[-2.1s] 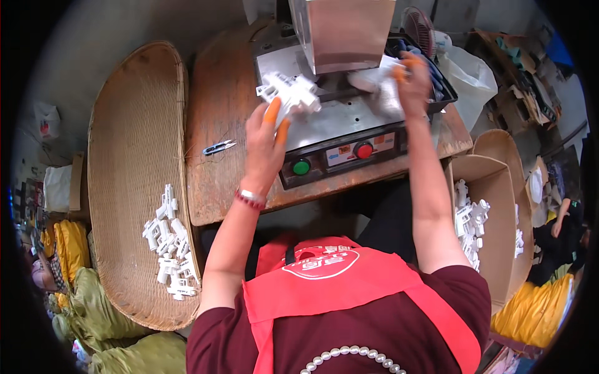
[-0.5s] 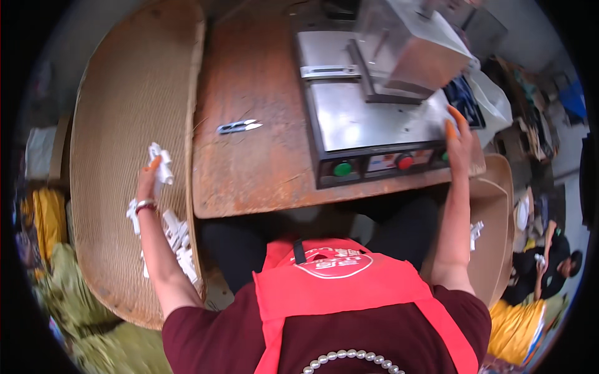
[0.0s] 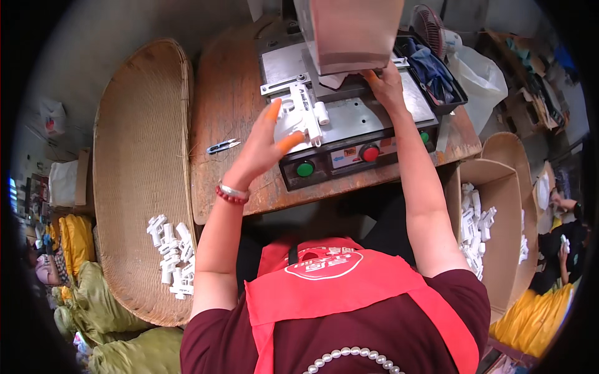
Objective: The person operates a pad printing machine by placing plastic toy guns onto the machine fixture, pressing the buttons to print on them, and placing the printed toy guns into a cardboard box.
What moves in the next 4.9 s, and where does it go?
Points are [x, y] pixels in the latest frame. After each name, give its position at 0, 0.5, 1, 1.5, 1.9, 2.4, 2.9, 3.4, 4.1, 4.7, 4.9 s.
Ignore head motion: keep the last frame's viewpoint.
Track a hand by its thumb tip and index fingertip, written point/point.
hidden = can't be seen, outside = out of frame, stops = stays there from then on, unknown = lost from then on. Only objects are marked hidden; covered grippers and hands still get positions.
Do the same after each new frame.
white plastic toy gun: [335, 80] [507, 205] hidden hidden hidden hidden hidden hidden hidden hidden hidden
white plastic toy gun: [303, 110] [351, 73] [315, 70] [323, 72] [331, 73] [340, 75] [495, 230] hidden hidden hidden hidden
white plastic toy gun: [156, 229] [156, 229] [156, 229] [158, 226] [137, 145] [295, 113] [351, 72] hidden hidden [417, 70] [522, 186]
white plastic toy gun: hidden hidden hidden [170, 238] [170, 238] [170, 238] [170, 238] [170, 238] [159, 163] [309, 85] [349, 74]
left hand: [296, 129]/[277, 103] [331, 81]/[330, 69] [307, 168]/[308, 132] [164, 234]/[157, 235] [147, 168]/[134, 162] [287, 140]/[281, 117] [338, 84]/[333, 69] [288, 165]/[287, 139] [163, 167]/[147, 159] [298, 113]/[292, 93] [331, 80]/[327, 68]
right hand: [364, 69]/[367, 61] [484, 145]/[493, 132] [433, 133]/[439, 120] [453, 133]/[456, 120] [426, 99]/[425, 85] [372, 68]/[374, 60] [477, 158]/[485, 145] [434, 130]/[440, 118] [430, 118]/[432, 104] [434, 78]/[445, 69] [514, 154]/[527, 142]

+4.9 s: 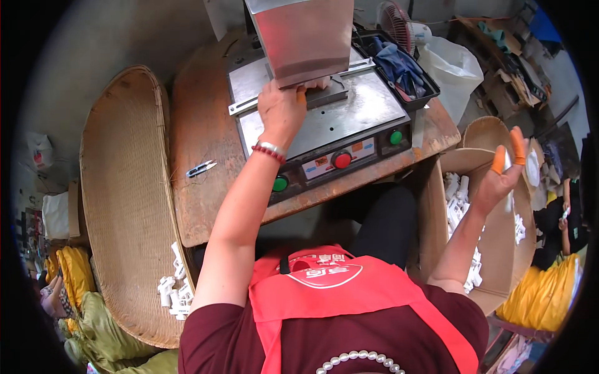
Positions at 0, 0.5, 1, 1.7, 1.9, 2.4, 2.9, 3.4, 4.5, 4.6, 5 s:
white plastic toy gun: [315, 83] [289, 88] [294, 90] [301, 92] [389, 79] hidden hidden hidden hidden hidden hidden
white plastic toy gun: [178, 260] [178, 260] [193, 256] [273, 127] [269, 124] [312, 85] hidden hidden [311, 78] [308, 79] [494, 150]
white plastic toy gun: hidden hidden hidden [167, 291] [167, 291] [167, 291] [167, 291] [158, 296] [156, 286] [134, 264] [222, 139]
left hand: [300, 91]/[295, 80] [290, 179]/[285, 147] [184, 242]/[172, 237] [265, 162]/[257, 139] [264, 151]/[256, 130] [299, 110]/[293, 88] [209, 200]/[202, 183] [177, 288]/[174, 279] [153, 292]/[148, 293] [137, 274]/[133, 276] [227, 151]/[221, 133]
right hand: [494, 141]/[507, 127] [409, 131]/[418, 116] [423, 136]/[427, 123] [330, 76]/[331, 68] [407, 77]/[417, 63] [422, 138]/[430, 121] [415, 122]/[415, 111] [406, 125]/[416, 113] [342, 80]/[343, 73] [341, 78]/[340, 70] [492, 131]/[506, 115]

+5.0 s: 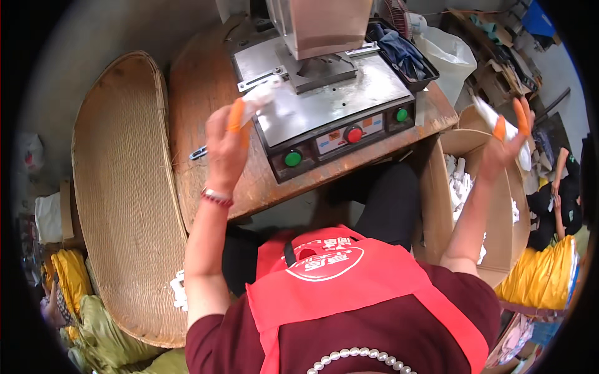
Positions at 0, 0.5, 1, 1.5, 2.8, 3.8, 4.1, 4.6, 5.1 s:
white plastic toy gun: [259, 96] [330, 74] [344, 62] [349, 58] [367, 74] [484, 189] hidden hidden hidden
white plastic toy gun: [189, 279] [189, 279] [189, 279] [189, 279] [163, 249] [338, 58] [297, 78] stops
white plastic toy gun: [179, 291] [179, 291] [179, 291] [179, 291] [179, 291] [179, 291] [179, 291] [169, 280] [188, 167]
left hand: [241, 125]/[237, 105] [307, 109]/[306, 89] [303, 93]/[301, 72] [327, 74]/[319, 53] [178, 254]/[171, 250] [321, 69]/[314, 57] [302, 154]/[292, 120] [173, 278]/[172, 267] [194, 155]/[180, 144]
right hand: [495, 110]/[507, 97] [406, 114]/[415, 105] [406, 114]/[416, 104] [407, 114]/[418, 104] [379, 73]/[376, 62] [456, 116]/[463, 102] [413, 109]/[418, 100] [431, 114]/[433, 104] [377, 74]/[372, 65]

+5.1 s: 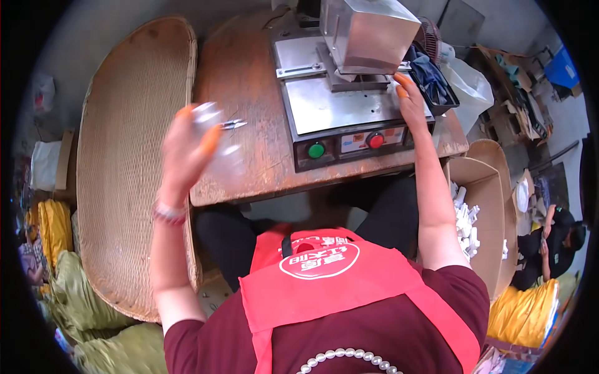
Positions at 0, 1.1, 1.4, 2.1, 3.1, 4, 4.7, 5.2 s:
white plastic toy gun: [215, 136] [363, 65] [356, 69] hidden [345, 70] hidden hidden hidden
blue cloth rag: [428, 77] [428, 77] [428, 77] [428, 77] [428, 77] [420, 66] [427, 60] [351, 73]
left hand: [215, 129]/[202, 117] [346, 65]/[344, 64] [324, 124]/[322, 91] [264, 177]/[256, 153] [272, 213]/[273, 199] [319, 147]/[321, 132] [364, 135]/[367, 126] [252, 147]/[251, 132]
right hand: [398, 87]/[394, 77] [465, 174]/[472, 165] [416, 124]/[427, 109] [429, 123]/[435, 112] [364, 68]/[369, 64] [418, 80]/[428, 67] [434, 57]/[441, 56] [359, 71]/[351, 63]

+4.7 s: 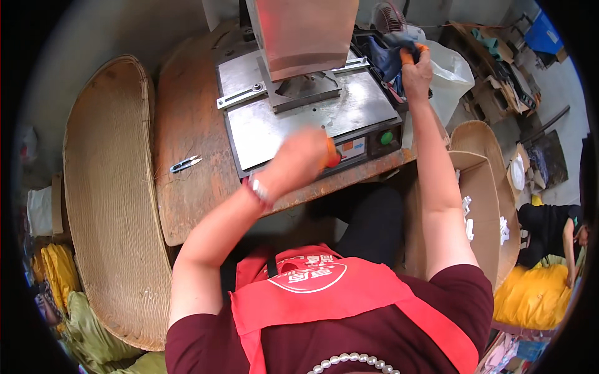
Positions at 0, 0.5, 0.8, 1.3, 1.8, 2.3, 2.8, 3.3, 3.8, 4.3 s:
blue cloth rag: [393, 54] [304, 85] [290, 56] [313, 96] [297, 78] [355, 101] [294, 58] [365, 96] [382, 78] [382, 78]
left hand: [322, 155]/[325, 144] [208, 184]/[204, 169] [214, 178]/[212, 166] [207, 184]/[205, 173] [210, 186]/[209, 175] [208, 193]/[206, 182] [209, 199]/[208, 188] [210, 203]/[209, 190] [209, 196]/[208, 184] [208, 196]/[207, 184]
right hand: [401, 49]/[409, 46] [314, 81]/[304, 73] [300, 60]/[294, 51] [333, 103]/[315, 88] [312, 78]/[292, 69] [371, 110]/[354, 93] [312, 62]/[303, 50] [377, 97]/[365, 85] [412, 82]/[414, 58] [401, 85]/[399, 73]

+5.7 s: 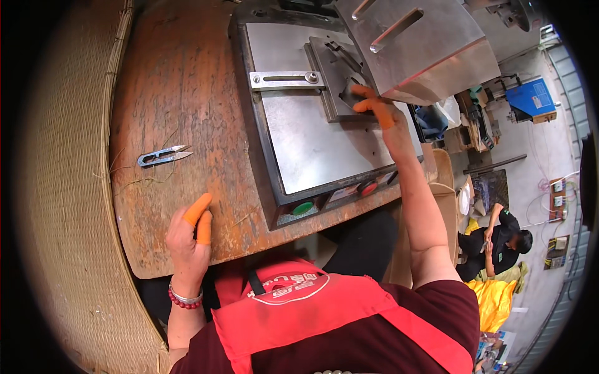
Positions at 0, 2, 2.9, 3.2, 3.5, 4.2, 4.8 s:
left hand: [207, 215]/[205, 199] [217, 216]/[215, 201] [207, 202]/[207, 189] [205, 201]/[201, 185] [208, 214]/[197, 199] [209, 212]/[201, 202] [181, 222]/[155, 201]
right hand: [371, 104]/[362, 103] [339, 54]/[337, 44] [392, 95]/[389, 89] [366, 77]/[366, 72] [353, 91]/[355, 83] [383, 114]/[366, 112] [272, 278]/[266, 274]

